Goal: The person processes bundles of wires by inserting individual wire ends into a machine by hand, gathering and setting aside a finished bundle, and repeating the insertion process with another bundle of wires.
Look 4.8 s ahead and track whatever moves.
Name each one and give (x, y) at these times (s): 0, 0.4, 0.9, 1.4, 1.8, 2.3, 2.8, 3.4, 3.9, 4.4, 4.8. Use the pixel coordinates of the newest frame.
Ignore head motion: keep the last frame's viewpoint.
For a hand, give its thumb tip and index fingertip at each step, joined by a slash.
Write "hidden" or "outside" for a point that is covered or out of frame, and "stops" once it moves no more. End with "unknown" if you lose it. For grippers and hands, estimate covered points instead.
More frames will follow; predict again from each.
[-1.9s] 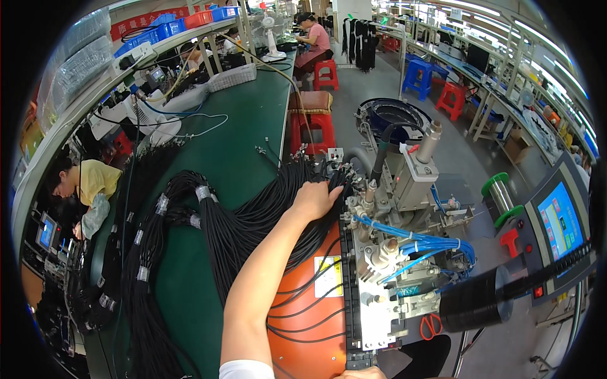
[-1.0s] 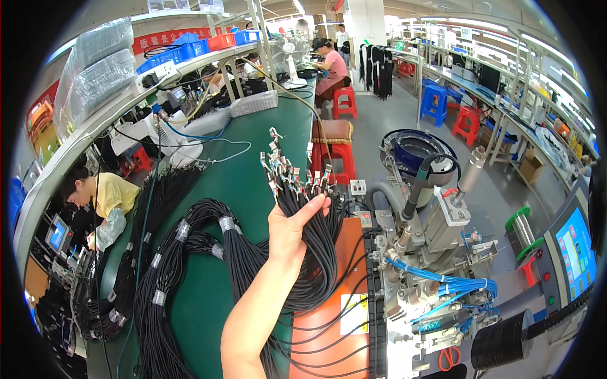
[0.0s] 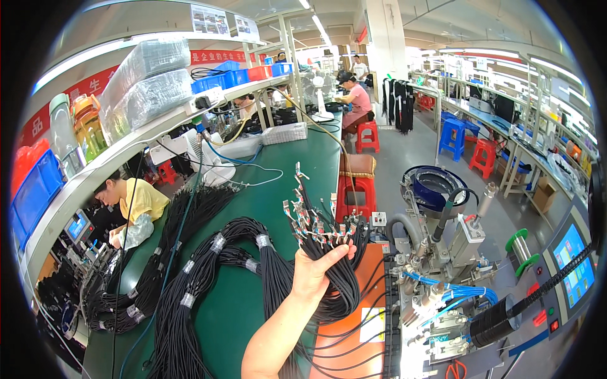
bundle of black cables with metal connectors: (340, 280) (337, 282) (335, 266) stops
bundle of black cables with stripped multicolored wire ends: (275, 284) (275, 284) (275, 284) (275, 284) (261, 340) (319, 369) (341, 356) (360, 359) (362, 358) (357, 358) (354, 358)
left hand: (345, 248)/(340, 234) (341, 256)/(338, 243) (342, 229)/(333, 216) (292, 360)/(255, 332) (260, 350)/(250, 326) outside/(299, 366) outside outside outside outside outside

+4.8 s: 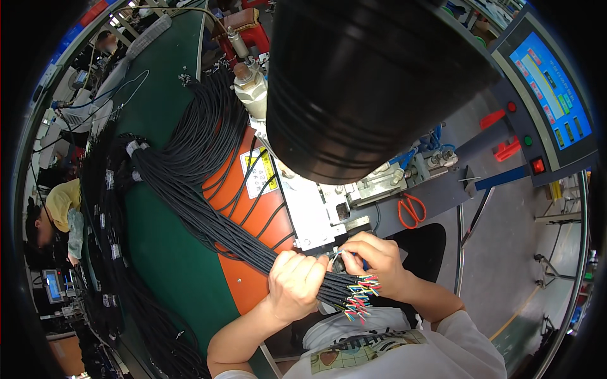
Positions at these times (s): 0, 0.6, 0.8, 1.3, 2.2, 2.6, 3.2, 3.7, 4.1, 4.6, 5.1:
bundle of black cables with stripped multicolored wire ends: (228, 235) (229, 233) (230, 235) (230, 237) (203, 240) (216, 243) (223, 242) stops
left hand: (326, 276)/(327, 258) (325, 282)/(333, 254) (326, 278)/(334, 254) (327, 274)/(333, 254) (312, 279)/(311, 262) (326, 286)/(318, 262) (329, 283)/(330, 264) (329, 281)/(328, 267) (324, 281)/(332, 257) (324, 289)/(336, 253) (325, 278)/(332, 254)
right hand: (344, 256)/(345, 251) (345, 255)/(347, 250) (344, 258)/(346, 249) (343, 253)/(344, 244) (343, 272)/(326, 260) (343, 268)/(333, 256) (337, 269)/(336, 252) (345, 263)/(337, 260) (345, 257)/(350, 252) (344, 259)/(346, 251) (341, 250)/(345, 244)

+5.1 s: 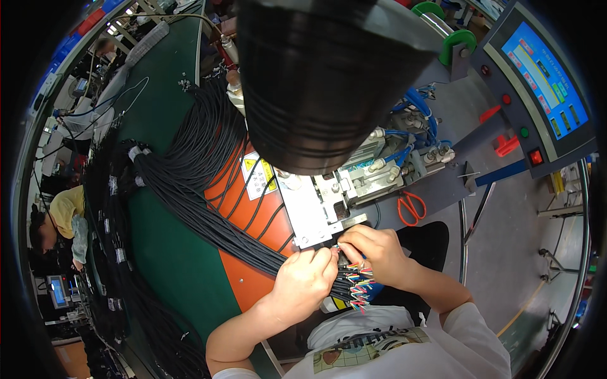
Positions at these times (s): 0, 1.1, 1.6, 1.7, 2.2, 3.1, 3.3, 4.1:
left hand: (326, 276)/(332, 252) (325, 286)/(318, 261) (324, 292)/(325, 266) (326, 284)/(326, 264) (333, 281)/(324, 268) (323, 285)/(337, 251) (324, 280)/(336, 251) (310, 286)/(315, 260)
right hand: (342, 249)/(345, 242) (337, 266)/(327, 254) (334, 272)/(331, 266) (331, 267)/(333, 260) (341, 263)/(331, 257) (346, 254)/(346, 248) (346, 251)/(346, 243) (352, 273)/(339, 258)

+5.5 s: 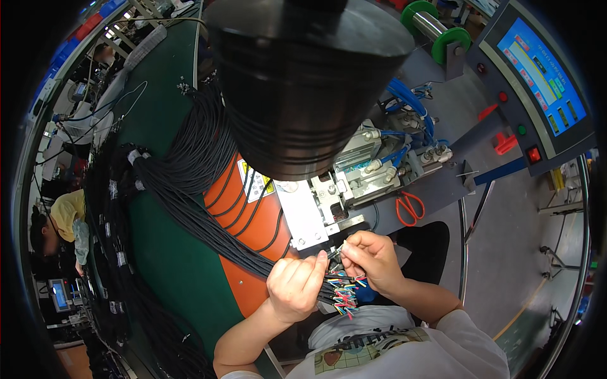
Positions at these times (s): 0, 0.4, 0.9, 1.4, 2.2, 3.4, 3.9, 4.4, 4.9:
left hand: (323, 271)/(324, 254) (325, 275)/(322, 257) (326, 276)/(323, 263) (330, 277)/(326, 266) (328, 278)/(328, 265) (326, 286)/(335, 256) (325, 278)/(334, 253) (324, 274)/(332, 253) (321, 274)/(332, 252)
right hand: (344, 251)/(344, 256) (333, 267)/(336, 260) (336, 264)/(331, 248) (343, 261)/(331, 256) (344, 261)/(336, 257) (342, 256)/(345, 250) (343, 258)/(346, 249) (343, 250)/(343, 243) (342, 246)/(345, 243)

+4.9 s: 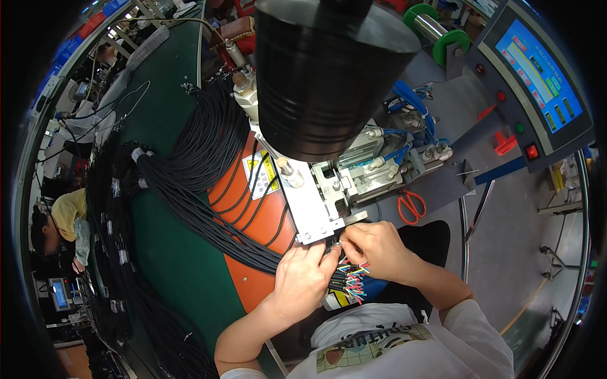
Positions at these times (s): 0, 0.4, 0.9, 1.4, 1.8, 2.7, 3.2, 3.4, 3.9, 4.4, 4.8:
left hand: (325, 271)/(335, 249) (307, 271)/(306, 256) (321, 286)/(318, 264) (326, 275)/(329, 253) (331, 272)/(334, 253) (333, 282)/(334, 265) (325, 281)/(332, 250) (324, 284)/(335, 249) (331, 272)/(338, 249) (306, 278)/(307, 260) (311, 284)/(311, 268)
right hand: (345, 243)/(348, 240) (344, 262)/(337, 251) (338, 273)/(327, 262) (343, 252)/(340, 244) (341, 255)/(338, 245) (351, 260)/(340, 256) (346, 252)/(352, 249) (347, 252)/(349, 246) (349, 251)/(348, 243) (353, 246)/(350, 240) (337, 273)/(328, 262)

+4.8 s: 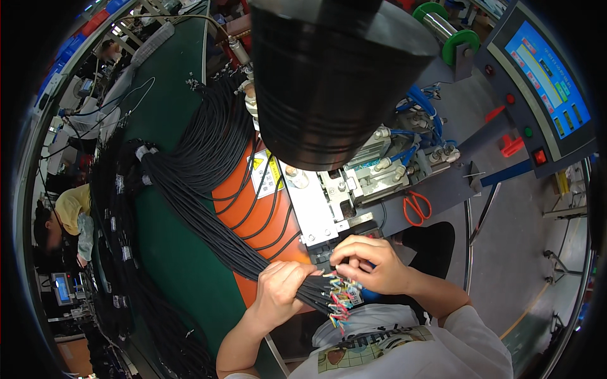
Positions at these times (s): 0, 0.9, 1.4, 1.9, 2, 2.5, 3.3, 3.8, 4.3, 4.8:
left hand: (314, 285)/(314, 268) (332, 285)/(330, 268) (337, 284)/(329, 277) (329, 280)/(342, 251) (329, 281)/(341, 252) (333, 276)/(343, 252) (307, 276)/(312, 257) (330, 290)/(331, 260) (332, 277)/(336, 255) (335, 278)/(337, 257)
right hand: (340, 274)/(332, 263) (337, 268)/(339, 258) (346, 267)/(337, 266) (350, 255)/(352, 249) (351, 254)/(352, 250) (351, 250)/(352, 247) (352, 247)/(353, 240) (349, 258)/(342, 249) (355, 246)/(347, 244) (346, 267)/(341, 242)

